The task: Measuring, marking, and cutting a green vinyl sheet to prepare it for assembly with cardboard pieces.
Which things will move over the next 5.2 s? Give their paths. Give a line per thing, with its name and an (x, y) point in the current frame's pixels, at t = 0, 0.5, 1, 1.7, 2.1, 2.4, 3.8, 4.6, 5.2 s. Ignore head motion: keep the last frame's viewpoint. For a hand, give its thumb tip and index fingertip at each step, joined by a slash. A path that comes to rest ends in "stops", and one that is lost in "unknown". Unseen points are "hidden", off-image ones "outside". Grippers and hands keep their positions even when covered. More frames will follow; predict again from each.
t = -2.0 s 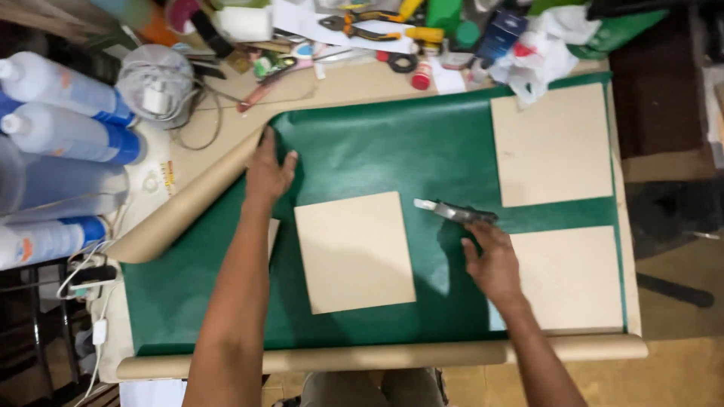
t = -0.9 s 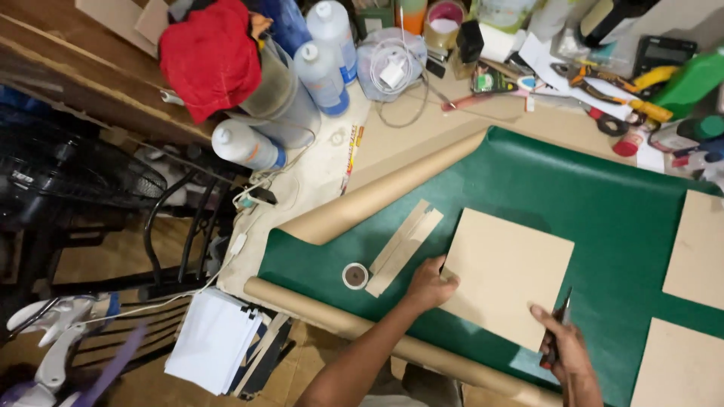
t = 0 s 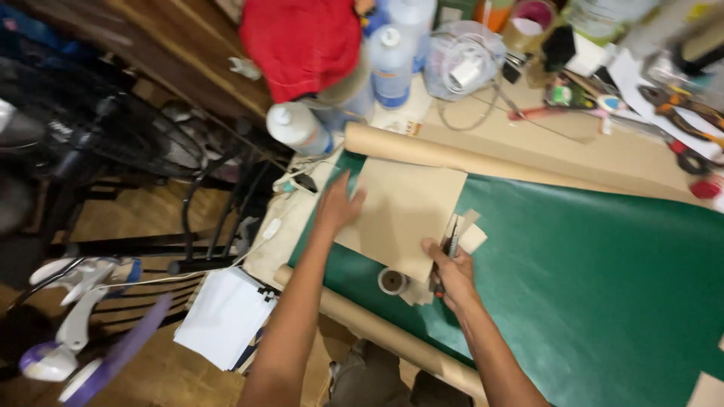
utility knife: (448, 251) (414, 260) (404, 251) (513, 301) (480, 288) (423, 241) (402, 248) (401, 246) (584, 360)
stack of cardboard squares: (402, 217) (372, 209) (379, 211) (398, 220) stops
cardboard square: hidden hidden hidden (457, 251) (426, 249) (373, 218) (364, 212) (355, 211) (526, 275)
cardboard square: hidden hidden hidden hidden hidden hidden hidden (408, 195) (524, 259)
left hand: (365, 189)/(350, 170) (342, 215)/(321, 205) (332, 207)/(321, 205) (402, 253)/(399, 244) (370, 250)/(368, 241) (321, 223)/(315, 221) (314, 206)/(310, 207) (315, 203)/(309, 209) (453, 268)/(453, 255)
right hand: (423, 241)/(432, 255) (394, 239)/(402, 248) (395, 259)/(412, 244) (501, 296)/(500, 291) (468, 287)/(466, 288) (417, 252)/(419, 255) (394, 255)/(404, 244) (384, 255)/(392, 249) (568, 345)/(577, 342)

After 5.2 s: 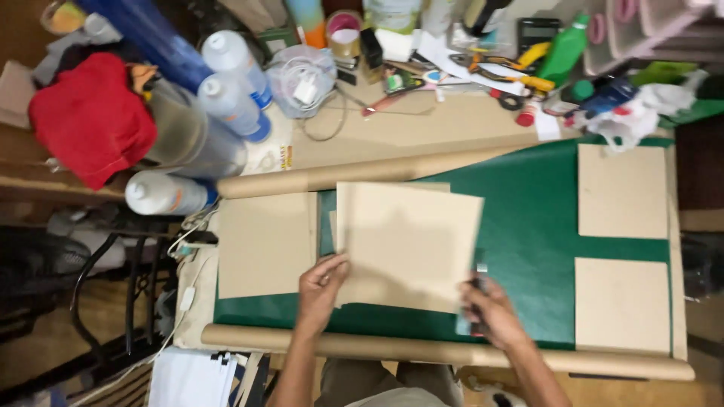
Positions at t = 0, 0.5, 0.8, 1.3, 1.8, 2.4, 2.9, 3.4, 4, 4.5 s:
utility knife: (478, 296) (520, 355) (549, 397) (568, 403) (585, 325) (563, 271) (573, 221) (578, 253) (567, 309) (564, 308)
cardboard square: (407, 246) (667, 372) (674, 383) (693, 376) (530, 300) (506, 246) (520, 203) (516, 228) (507, 299) (507, 298)
cardboard square: (394, 235) (425, 229) (442, 243) (454, 255) (464, 255) (498, 228) (511, 180) (516, 185) stops
left hand: (341, 267)/(342, 255) (375, 253)/(359, 229) (401, 263)/(391, 240) (417, 271)/(409, 247) (433, 274)/(427, 253) (465, 238)/(453, 223) (478, 201)/(468, 190) (482, 258)/(465, 246) (464, 319)/(455, 311) (445, 308)/(444, 299)
right hand: (463, 290)/(470, 284) (635, 387)/(631, 389) (616, 371)/(589, 364) (617, 346)/(580, 341) (566, 315)/(562, 318) (551, 275)/(548, 275) (564, 225)/(564, 224) (565, 252)/(560, 250) (563, 320)/(559, 314) (559, 322)/(557, 316)

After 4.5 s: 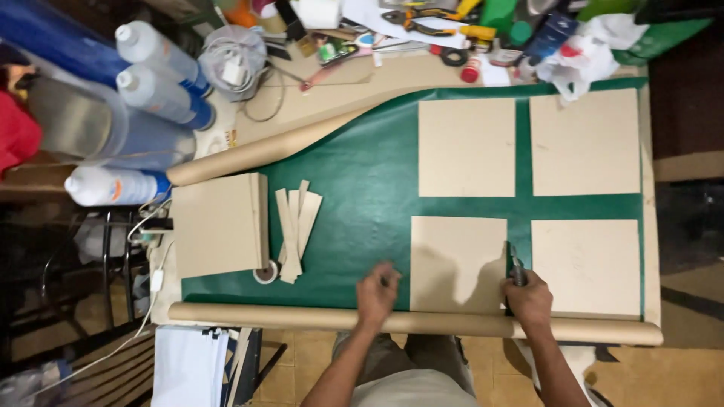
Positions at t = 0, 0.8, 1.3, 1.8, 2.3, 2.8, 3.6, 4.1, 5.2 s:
utility knife: (517, 269) (449, 285) (452, 293) (660, 244) (661, 216) (670, 216) (655, 183) (653, 181) (589, 335)
narrow cardboard strip: (288, 232) (286, 209) (410, 294) (593, 222) (586, 207) (589, 200) stops
narrow cardboard strip: hidden (295, 203) (401, 299) (477, 233) (527, 236) (526, 228) (531, 185) (529, 179) (341, 330)
left hand: (391, 274)/(389, 265) (287, 219)/(284, 212) (389, 305)/(403, 283) (480, 241)/(479, 230) (514, 236)/(535, 209) (513, 229)/(535, 201) (529, 197)/(531, 178) (529, 195)/(531, 174) (353, 331)/(353, 322)
right hand: (510, 283)/(511, 278) (432, 286)/(434, 287) (433, 286)/(437, 293) (649, 224)/(646, 227) (642, 210)/(640, 201) (650, 207)/(649, 200) (641, 185)/(648, 180) (641, 182)/(647, 177) (605, 344)/(604, 327)

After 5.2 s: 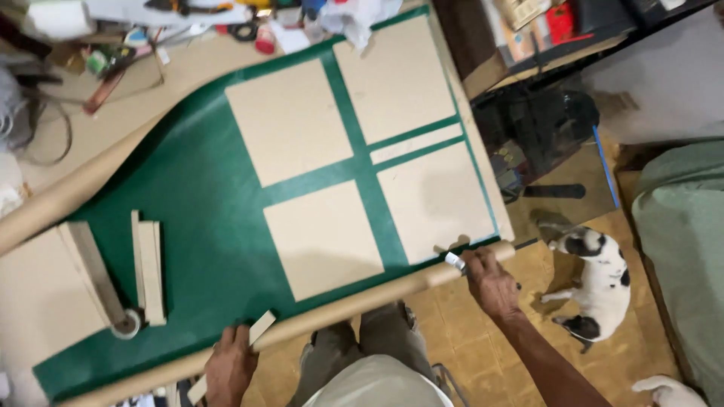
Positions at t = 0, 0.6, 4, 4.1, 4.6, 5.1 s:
utility knife: (459, 265) (464, 265) hidden (323, 141) (283, 194) (250, 244)
green vinyl sheet: (249, 215) (255, 207) (237, 206) stops
narrow cardboard strip: (235, 353) (239, 349) hidden (291, 254) (277, 215) (247, 265)
crumpled white plastic bag: (356, 16) (356, 16) (356, 16) (356, 16) (405, 41) outside
left hand: (250, 348)/(246, 340) (261, 353)/(250, 334) (272, 274)/(300, 267) (304, 242)/(305, 229) (293, 198)/(311, 203) (265, 247)/(280, 249)
right hand: (474, 268)/(468, 252) (469, 274)/(468, 254) (341, 98)/(341, 101) (320, 143)/(317, 141) (399, 63)/(405, 26) outside

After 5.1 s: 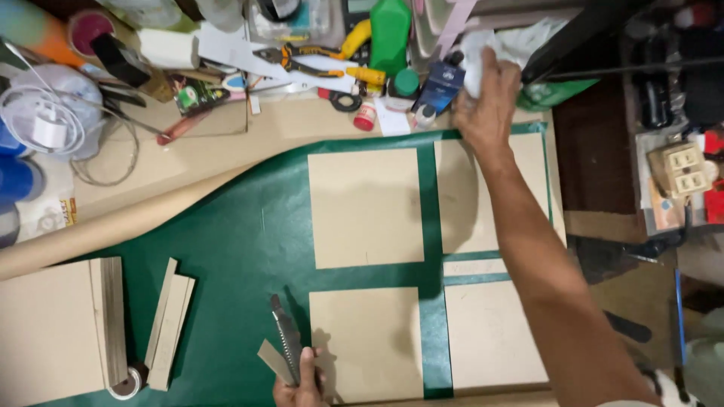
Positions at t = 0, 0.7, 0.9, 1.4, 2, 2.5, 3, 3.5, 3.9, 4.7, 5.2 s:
utility knife: (287, 337) (288, 339) (278, 348) (279, 353) (279, 352) (267, 361) (263, 363) (283, 346) (316, 249) (268, 246) (268, 249)
cardboard square: (365, 208) (365, 208) (365, 208) (365, 208) (365, 208) (365, 208) (365, 208) (365, 208) (366, 208) (344, 214) (344, 214)
narrow cardboard strip: (278, 364) (279, 366) (269, 375) (268, 377) (270, 376) (260, 386) (253, 390) (284, 317) (307, 262) (246, 292) (242, 295)
crumpled white plastic bag: (481, 59) (495, 49) (498, 62) (488, 89) stops
small clear bottle: (423, 116) (423, 116) (423, 116) (422, 115) (384, 111) (359, 87) (372, 99) stops
left hand: (304, 347)/(318, 349) (312, 356)/(317, 361) (300, 359)/(311, 359) (302, 358)/(315, 360) (297, 360)/(313, 365) (286, 368)/(300, 372) (283, 369)/(288, 366) (306, 341)/(292, 342) (323, 270)/(305, 249) (265, 274)/(249, 277) (260, 270)/(245, 270)
right hand: (467, 81)/(490, 50) (461, 104)/(468, 86) (471, 91)/(474, 88) (424, 128)/(428, 114) (386, 119)/(384, 106) (376, 107)/(366, 81) (352, 129)/(348, 103) (395, 229)/(397, 212) (407, 260)/(410, 240) (392, 124)/(393, 125) (384, 133)/(405, 123)

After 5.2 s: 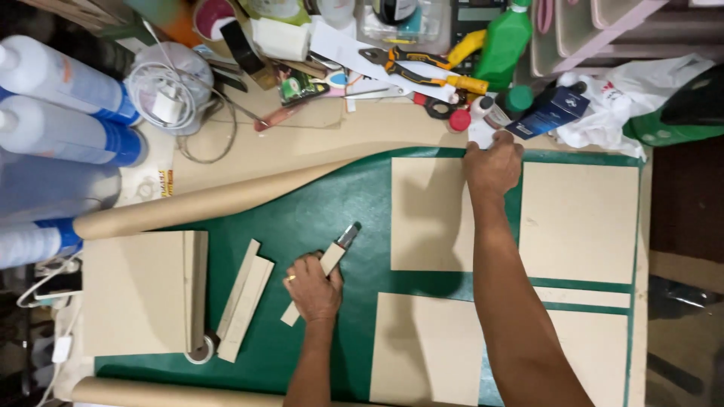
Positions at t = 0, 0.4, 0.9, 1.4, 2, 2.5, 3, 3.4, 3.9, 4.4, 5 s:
white paper receipt: (481, 133) (480, 133) (479, 132) (480, 131) (469, 141) (361, 78) (369, 95) stops
small clear bottle: (481, 109) (481, 109) (481, 109) (481, 109) (481, 109) (481, 109) (481, 109) (481, 109) (474, 128) (498, 111) hidden
green-capped bottle: (510, 106) (510, 106) (510, 106) (510, 106) (510, 106) (510, 106) (496, 118) (492, 85) stops
right hand: (473, 146)/(496, 139) (491, 146)/(493, 149) (472, 142)/(493, 137) (488, 143)/(489, 140) (487, 164)/(493, 158) (386, 89)/(388, 55) (499, 123)/(502, 94) (488, 89)/(501, 61) (472, 134)/(484, 120) (495, 123)/(518, 99) (475, 115)/(477, 106)

